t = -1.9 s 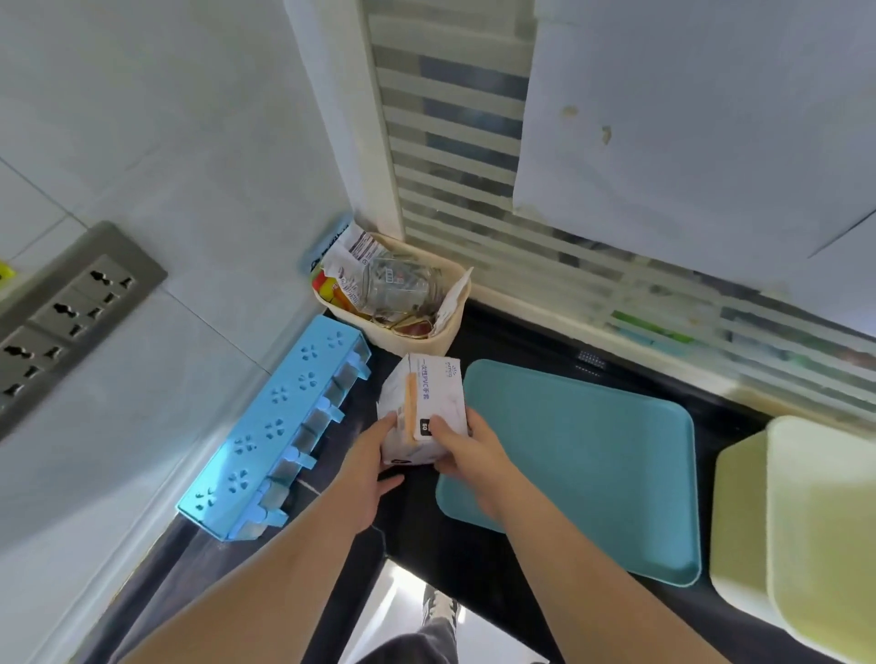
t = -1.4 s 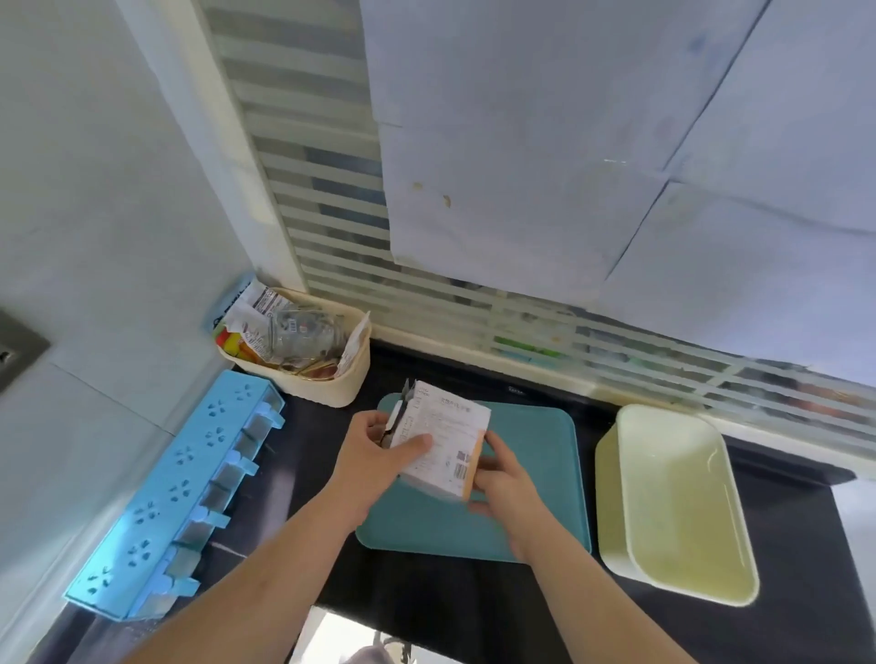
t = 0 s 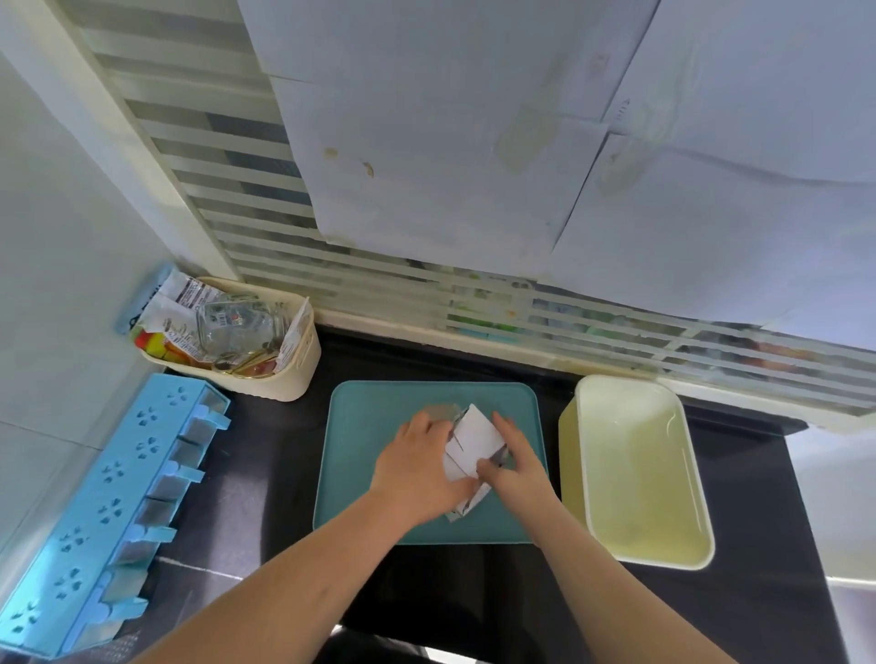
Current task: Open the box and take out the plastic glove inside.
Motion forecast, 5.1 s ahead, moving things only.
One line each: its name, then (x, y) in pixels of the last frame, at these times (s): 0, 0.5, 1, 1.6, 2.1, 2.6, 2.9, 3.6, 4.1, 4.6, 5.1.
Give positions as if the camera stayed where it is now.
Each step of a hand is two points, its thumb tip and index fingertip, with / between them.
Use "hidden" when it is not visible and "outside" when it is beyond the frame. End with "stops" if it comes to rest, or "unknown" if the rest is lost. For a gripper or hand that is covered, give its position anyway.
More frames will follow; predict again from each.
white cardboard glove box: (469, 455) (472, 456) (461, 459) (462, 455) (440, 440) (491, 455) (495, 456) (524, 415) (531, 398) (513, 412) (504, 419)
bunch of clear plastic gloves: hidden hidden hidden hidden hidden hidden (458, 435) (416, 469) (377, 449) stops
left hand: (483, 476)/(451, 428) (463, 478)/(462, 411) (415, 467)/(447, 416) (449, 458)/(461, 416) (434, 438)/(428, 400) (483, 464)/(481, 412) (473, 445)/(481, 423) (396, 447)/(372, 402) (485, 411)/(492, 372) (511, 403)/(529, 367) (491, 423)/(499, 401)
right hand: (479, 464)/(491, 415) (481, 444)/(497, 416) (501, 446)/(505, 462) (499, 446)/(471, 453) (431, 444)/(464, 419) (463, 448)/(517, 427) (463, 447)/(523, 417) (484, 413)/(563, 389) (493, 390)/(571, 359) (478, 397)/(531, 362) (472, 400)/(523, 364)

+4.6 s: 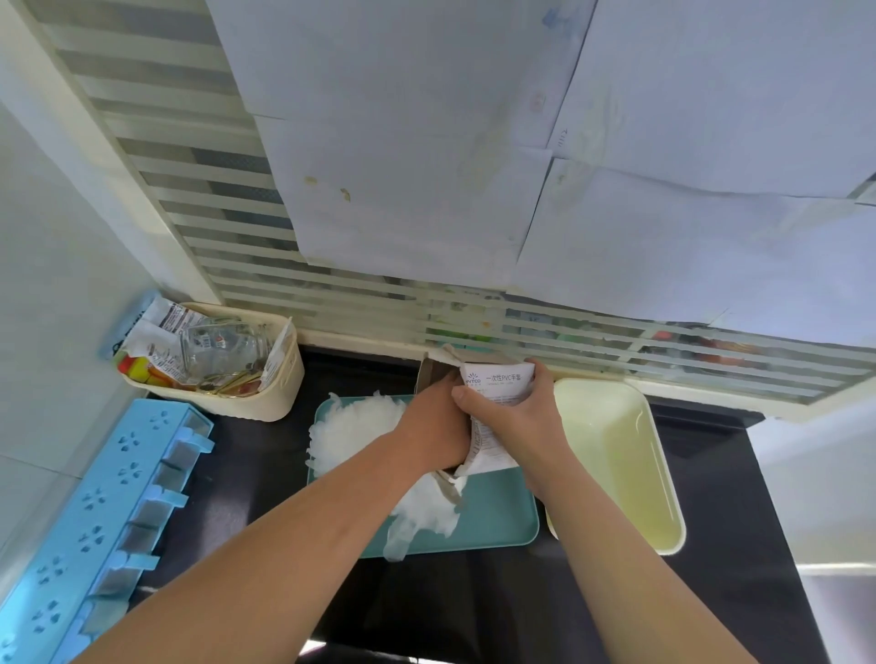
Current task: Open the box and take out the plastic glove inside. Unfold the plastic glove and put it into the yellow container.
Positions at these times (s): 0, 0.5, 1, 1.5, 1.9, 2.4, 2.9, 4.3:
white cardboard glove box: (489, 411) (481, 419) (520, 380) (545, 350) (478, 373) (433, 402) (313, 410) (236, 476)
bunch of clear plastic gloves: hidden hidden (430, 426) (497, 458) stops
left hand: (487, 404)/(502, 371) (470, 426)/(477, 406) (423, 446)/(411, 438) (504, 474)/(465, 419) (405, 370)/(429, 387) (326, 352)/(354, 360) (289, 419)/(272, 411) (475, 501)/(471, 462)
right hand: (455, 398)/(503, 364) (450, 402)/(497, 367) (492, 368)/(557, 331) (520, 353)/(612, 307) (499, 362)/(509, 339) (450, 367)/(483, 358) (342, 374)/(356, 385) (500, 473)/(511, 446)

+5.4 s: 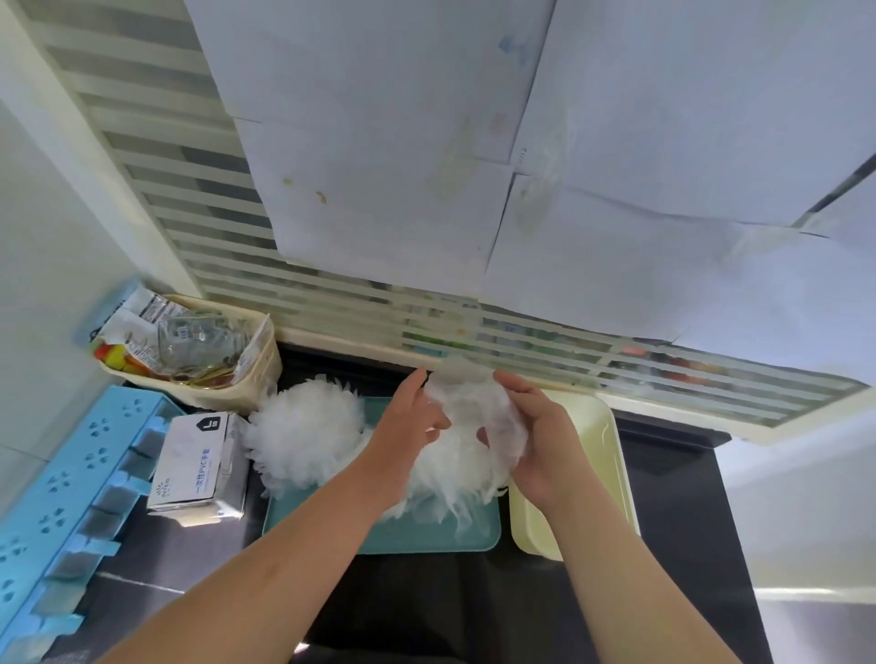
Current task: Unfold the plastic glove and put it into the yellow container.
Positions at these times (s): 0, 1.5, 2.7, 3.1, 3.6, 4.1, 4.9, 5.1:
clear plastic glove: (476, 407) (501, 417) (582, 467) (566, 456) (519, 465) (504, 428) (506, 444) (532, 429)
left hand: (447, 412)/(442, 371) (497, 421)/(486, 413) (461, 480)/(456, 444) (452, 421)/(452, 422) (477, 425)/(477, 404) (398, 432)/(394, 419) (456, 413)/(453, 413) (453, 396)/(457, 396)
right hand: (502, 399)/(490, 382) (526, 397)/(497, 420) (566, 413)/(577, 435) (541, 418)/(536, 426) (536, 427)/(515, 431) (533, 396)/(525, 393) (540, 402)/(531, 402) (573, 394)/(558, 398)

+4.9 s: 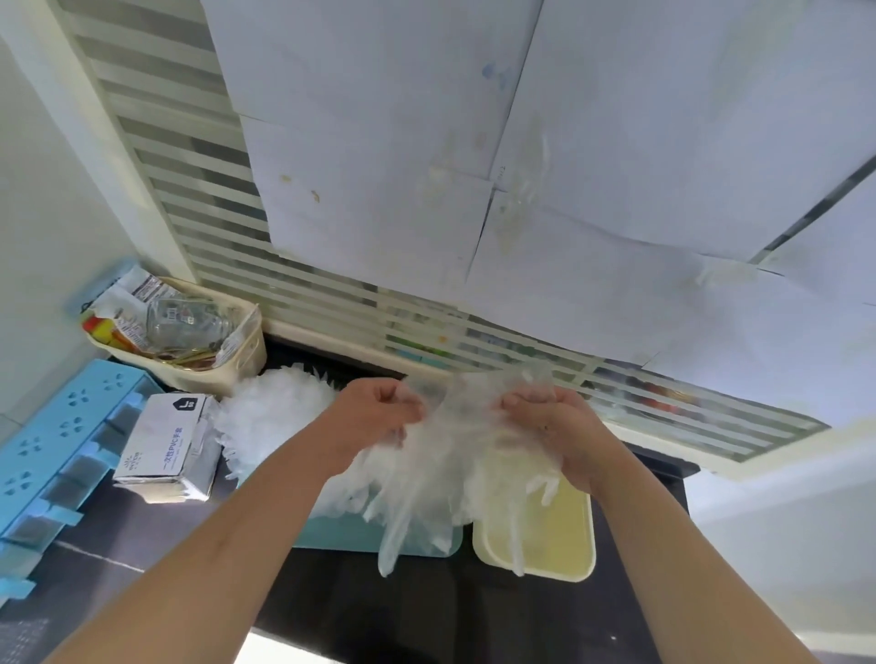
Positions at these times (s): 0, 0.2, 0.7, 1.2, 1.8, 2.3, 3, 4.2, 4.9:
clear plastic glove: (465, 445) (492, 433) (586, 475) (579, 472) (550, 477) (529, 487) (543, 480) hidden hidden
left hand: (422, 412)/(419, 412) (422, 395)/(425, 396) (564, 446)/(559, 439) (525, 438)/(521, 403) (500, 454)/(498, 429) (447, 471)/(448, 462) (414, 469)/(416, 470) (409, 399)/(406, 401) (432, 396)/(430, 390)
right hand: (503, 408)/(494, 407) (535, 403)/(522, 407) (628, 441)/(604, 449) (608, 447)/(593, 452) (592, 434)/(594, 415) (502, 485)/(500, 464) (494, 462)/(482, 450) (487, 404)/(477, 418) (433, 409)/(442, 396)

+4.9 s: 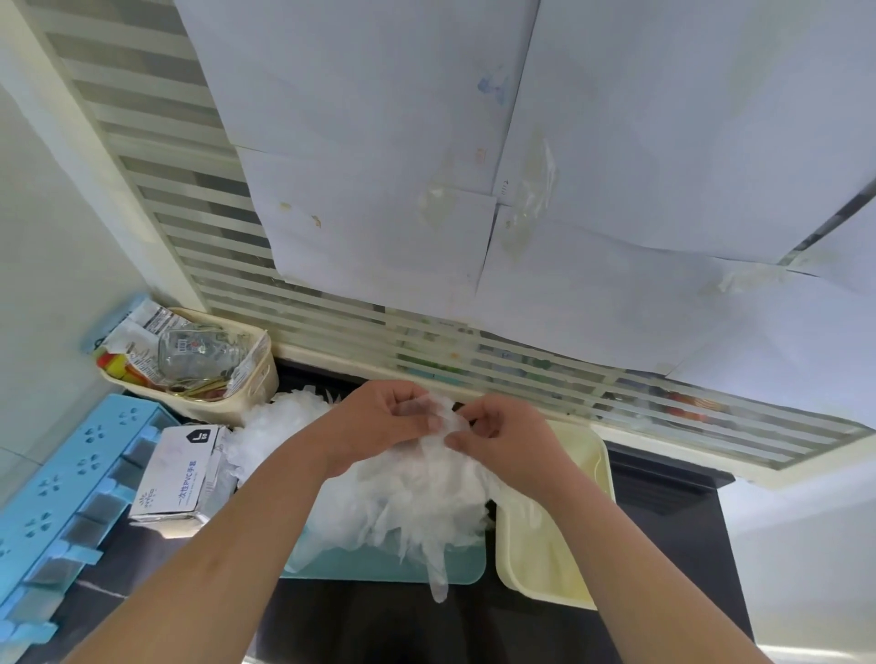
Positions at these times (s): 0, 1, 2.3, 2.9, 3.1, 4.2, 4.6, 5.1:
clear plastic glove: (449, 463) (450, 467) (650, 484) (652, 505) (645, 505) (572, 505) (566, 533) (566, 533)
left hand: (444, 422)/(442, 414) (440, 426)/(448, 417) (537, 427)/(547, 431) (565, 480)/(551, 466) (554, 465)/(535, 416) (449, 513)/(453, 502) (448, 509)/(430, 502) (429, 454)/(415, 473)
right hand: (447, 434)/(455, 420) (455, 453)/(458, 442) (653, 466)/(650, 470) (667, 478)/(655, 481) (651, 477)/(641, 484) (531, 506)/(526, 480) (526, 475)/(516, 453) (428, 522)/(463, 433)

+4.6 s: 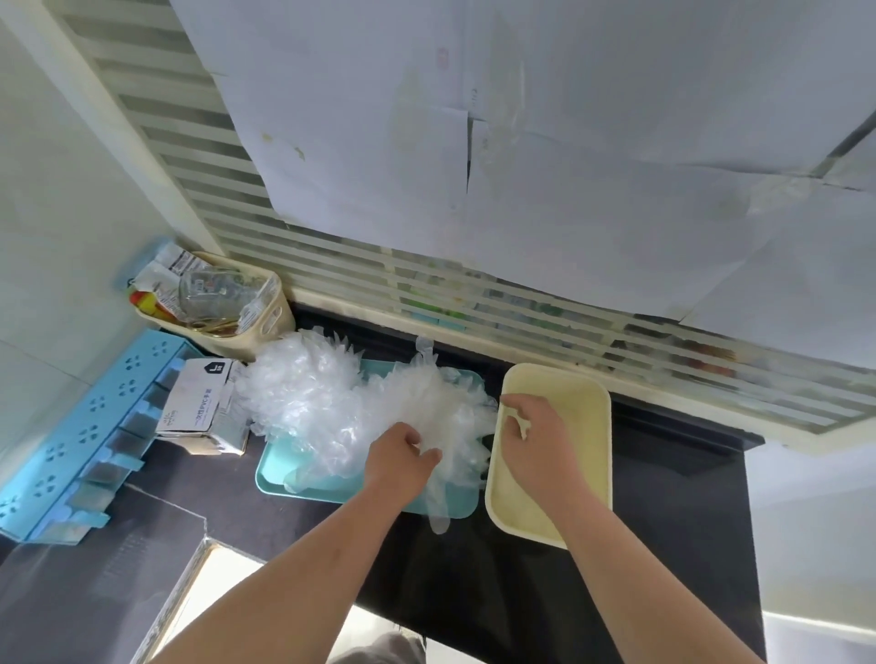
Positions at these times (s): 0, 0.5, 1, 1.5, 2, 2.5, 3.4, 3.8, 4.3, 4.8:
clear plastic glove: hidden (419, 390) (425, 392) (423, 382) (431, 388) (408, 403) (442, 426) (459, 413) (461, 422) (470, 434)
left hand: (437, 447)/(420, 439) (402, 388)/(388, 405) (425, 417)/(428, 395) (426, 406)/(429, 366) (393, 355)/(401, 364) (373, 353)/(377, 356) (435, 399)/(438, 345) (392, 397)/(394, 396) (425, 407)/(433, 398) (459, 421)/(462, 397)
right hand: (508, 417)/(502, 395) (391, 449)/(442, 371) (431, 379)/(422, 384) (449, 402)/(436, 384) (480, 366)/(493, 400) (466, 366)/(475, 357) (455, 382)/(453, 393) (497, 373)/(494, 382) (462, 382)/(465, 390) (440, 386)/(457, 372)

